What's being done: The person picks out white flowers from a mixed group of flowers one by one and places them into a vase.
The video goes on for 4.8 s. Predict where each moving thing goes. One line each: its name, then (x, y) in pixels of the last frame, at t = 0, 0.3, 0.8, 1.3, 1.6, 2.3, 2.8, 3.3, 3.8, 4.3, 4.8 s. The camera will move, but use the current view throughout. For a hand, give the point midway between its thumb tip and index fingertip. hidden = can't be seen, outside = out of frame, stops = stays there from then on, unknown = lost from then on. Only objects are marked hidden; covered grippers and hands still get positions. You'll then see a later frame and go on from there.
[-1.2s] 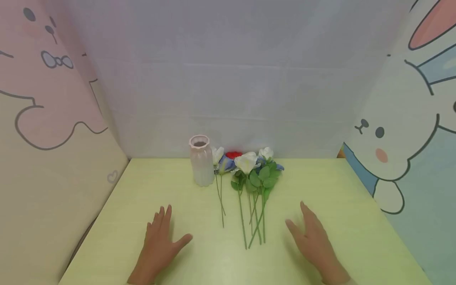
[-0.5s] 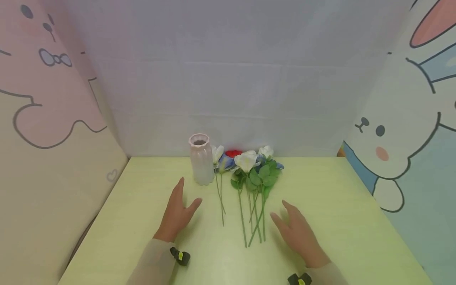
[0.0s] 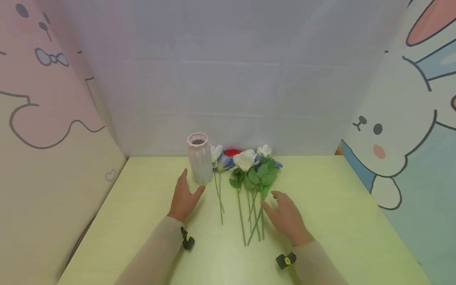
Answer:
pink and white ribbed vase: (200, 159) (200, 159) (201, 158) (200, 158) (200, 159) (200, 167) (200, 174) (200, 183) (200, 188) stops
left hand: (193, 177) (195, 164) (198, 151) (199, 151) (199, 153) (199, 162) (199, 169) (200, 177) (199, 184) stops
right hand: (266, 197) (258, 196) (249, 196) (248, 195) (249, 198) (251, 199) (250, 197) stops

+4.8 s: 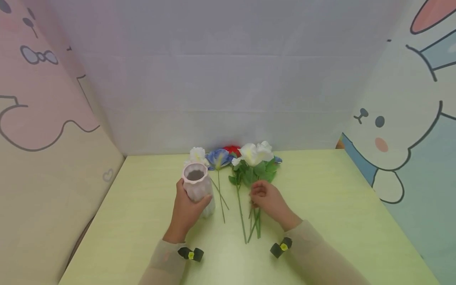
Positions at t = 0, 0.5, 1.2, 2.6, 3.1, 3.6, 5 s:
white iris flower: (253, 161) (253, 156) (271, 135) (267, 115) (263, 118) (255, 123) (234, 130)
right hand: (250, 192) (247, 187) (249, 165) (235, 140) (232, 144) (226, 150) (212, 157)

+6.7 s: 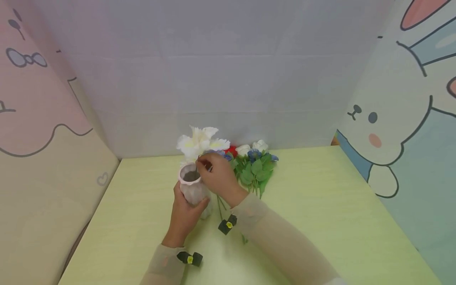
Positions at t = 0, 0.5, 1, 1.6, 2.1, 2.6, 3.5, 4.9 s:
white iris flower: (200, 146) (183, 166) stops
right hand: (195, 164) (198, 166) (210, 163) (233, 170) (257, 173) (256, 177) (251, 189) (252, 186)

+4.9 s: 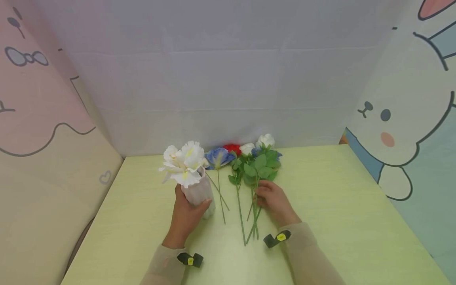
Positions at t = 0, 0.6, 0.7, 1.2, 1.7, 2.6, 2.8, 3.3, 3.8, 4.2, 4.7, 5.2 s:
large white rose with leafy stem: (261, 164) (260, 160) (260, 159) (259, 154) (259, 151) (262, 151) (260, 152) (241, 152) (237, 150) (244, 137) (269, 99) (280, 88)
right hand: (256, 186) (254, 186) (254, 185) (253, 183) (254, 183) (253, 182) (249, 182) (233, 185) (226, 181) (229, 170) (238, 138) (238, 124)

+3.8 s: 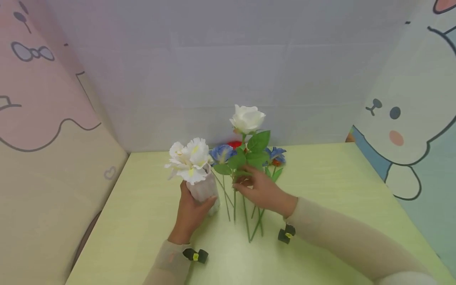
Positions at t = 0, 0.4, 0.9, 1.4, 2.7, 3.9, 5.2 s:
large white rose with leafy stem: (243, 148) (251, 135) (278, 96) (289, 85) (269, 106) (254, 116) (224, 129)
right hand: (232, 179) (235, 168) (245, 136) (245, 121) (230, 135) (220, 145) (206, 161)

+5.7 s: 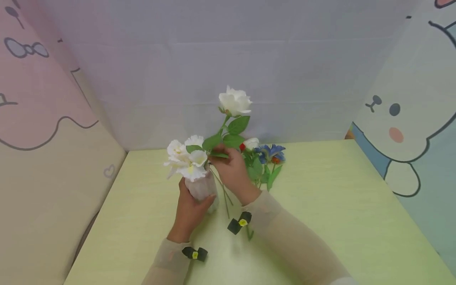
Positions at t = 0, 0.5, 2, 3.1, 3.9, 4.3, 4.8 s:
large white rose with leafy stem: (224, 128) (223, 130) (211, 143) stops
right hand: (209, 156) (207, 153) (212, 158) (251, 175) (255, 188) (255, 188) (250, 186)

